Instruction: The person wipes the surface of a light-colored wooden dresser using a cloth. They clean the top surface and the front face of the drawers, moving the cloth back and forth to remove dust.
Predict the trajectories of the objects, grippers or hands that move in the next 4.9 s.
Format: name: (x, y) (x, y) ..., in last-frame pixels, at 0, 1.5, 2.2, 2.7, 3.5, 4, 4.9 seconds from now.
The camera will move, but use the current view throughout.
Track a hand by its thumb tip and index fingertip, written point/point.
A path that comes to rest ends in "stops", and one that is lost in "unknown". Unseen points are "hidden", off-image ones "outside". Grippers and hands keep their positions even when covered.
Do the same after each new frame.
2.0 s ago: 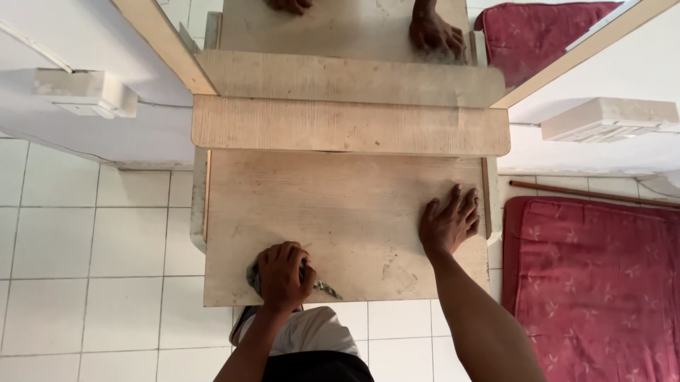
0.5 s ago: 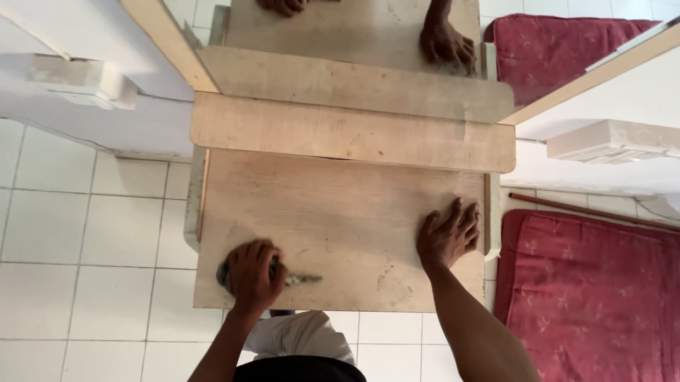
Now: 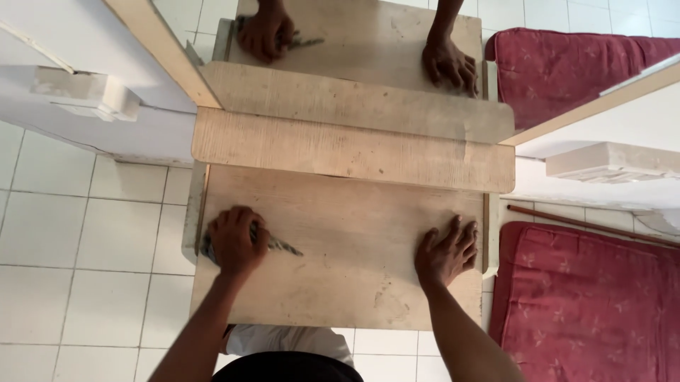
gray-green patterned cloth: (232, 240) (275, 239) (274, 184) (252, 292) (222, 201) (234, 218) (241, 223)
left hand: (263, 226)/(259, 223) (306, 237)/(304, 232) (305, 169)/(293, 152) (284, 278)/(282, 273) (265, 156)/(240, 145) (263, 195)/(256, 191) (270, 209)/(266, 205)

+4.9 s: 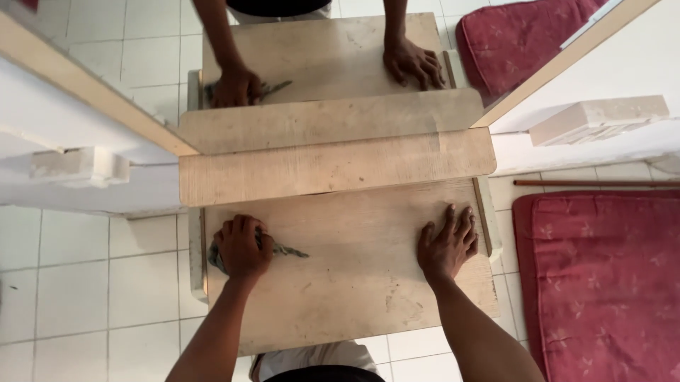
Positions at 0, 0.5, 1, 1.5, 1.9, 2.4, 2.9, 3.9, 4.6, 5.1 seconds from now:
gray-green patterned cloth: (238, 249) (235, 224) (282, 305) (274, 267) (251, 213) (276, 261) (276, 284) (263, 275) (230, 219) (260, 255)
left hand: (263, 231)/(260, 228) (264, 211)/(253, 196) (310, 288)/(305, 284) (303, 255)/(300, 249) (288, 190)/(275, 177) (304, 241)/(300, 237) (304, 269)/(299, 264) (290, 255)/(286, 253) (269, 201)/(253, 189) (288, 235)/(283, 230)

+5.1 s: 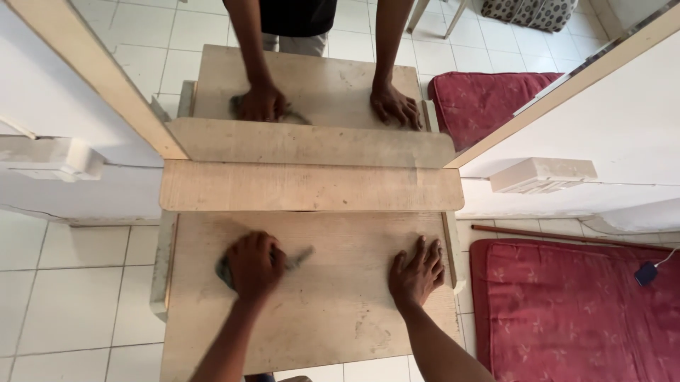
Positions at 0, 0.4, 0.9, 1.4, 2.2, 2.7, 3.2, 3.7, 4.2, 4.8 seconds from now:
gray-green patterned cloth: (248, 265) (266, 320) (195, 238) (228, 264) (224, 230) (238, 288) (246, 278) (226, 228) (295, 321) (229, 225)
left hand: (278, 247)/(273, 242) (297, 315)/(294, 308) (230, 209)/(213, 199) (259, 242)/(250, 239) (262, 212)/(245, 193) (267, 267)/(262, 263) (279, 272)/(276, 265) (262, 210)/(246, 194) (326, 313)/(324, 306) (267, 209)/(249, 195)

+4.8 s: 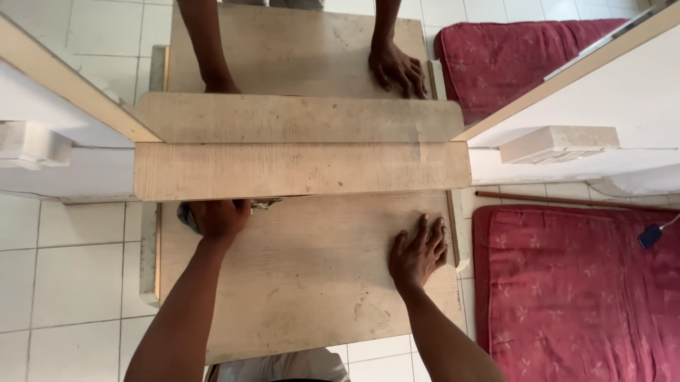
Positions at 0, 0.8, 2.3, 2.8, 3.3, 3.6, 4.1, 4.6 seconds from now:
gray-green patterned cloth: (208, 213) (273, 315) (200, 292) (180, 234) (228, 292) (219, 319) (194, 229) (258, 305)
left hand: (249, 195)/(228, 179) (307, 309)/(303, 302) (237, 273)/(234, 268) (218, 186)/(188, 178) (261, 270)/(252, 265) (256, 309)/(249, 296) (230, 202)/(203, 182) (280, 283)/(267, 270)

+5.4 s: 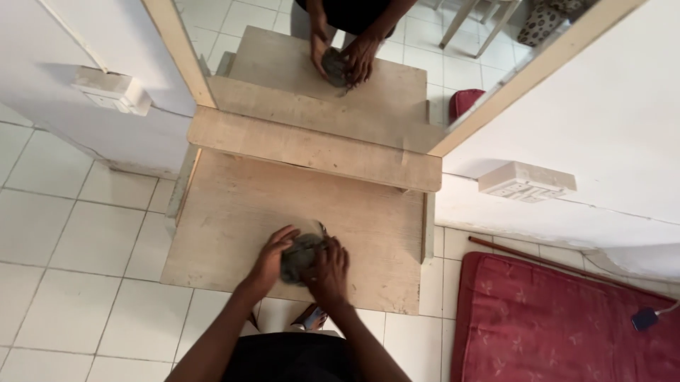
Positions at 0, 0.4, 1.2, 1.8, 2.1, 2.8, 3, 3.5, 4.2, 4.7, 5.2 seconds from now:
gray-green patterned cloth: (302, 258) (391, 243) (380, 243) (244, 249) (374, 277) (282, 240) (375, 248) (248, 254) (370, 203) (336, 217) (339, 199)
left hand: (287, 241)/(292, 227) (237, 280)/(225, 246) (238, 278)/(225, 241) (217, 277)/(224, 244) (218, 278)/(229, 242) (211, 279)/(222, 249) (214, 276)/(222, 247) (219, 266)/(201, 233) (227, 266)/(194, 224) stops
right hand: (302, 269)/(319, 242) (397, 251)/(408, 227) (361, 251)/(386, 227) (236, 272)/(239, 244) (354, 277)/(376, 260) (272, 259)/(276, 233) (355, 254)/(374, 237) (255, 279)/(241, 256) (359, 217)/(373, 193) (343, 222)/(334, 218) (334, 216)/(340, 194)

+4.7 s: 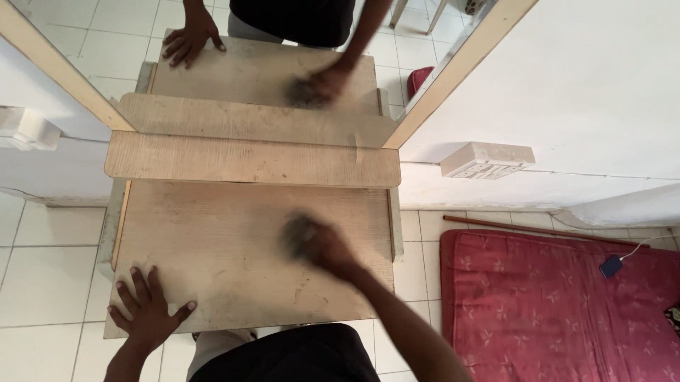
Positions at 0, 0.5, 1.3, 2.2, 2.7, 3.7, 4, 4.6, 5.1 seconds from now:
gray-green patterned cloth: (302, 238) (303, 215) (356, 219) (356, 216) (164, 271) (153, 271) (337, 244) (194, 284) (355, 223)
left hand: (195, 304)/(153, 266) (197, 304)/(152, 267) (201, 307)/(156, 270) (194, 313)/(160, 282) (167, 322)/(151, 286) (146, 328)/(141, 285) (135, 330)/(139, 283) (160, 334)/(142, 288) (165, 332)/(149, 282)
right hand: (309, 241)/(299, 239) (301, 233)/(304, 210) (341, 233)/(358, 210) (338, 217)/(361, 202) (171, 300)/(155, 267) (161, 298)/(150, 265) (321, 264)/(340, 235) (206, 311)/(186, 291) (342, 235)/(359, 213)

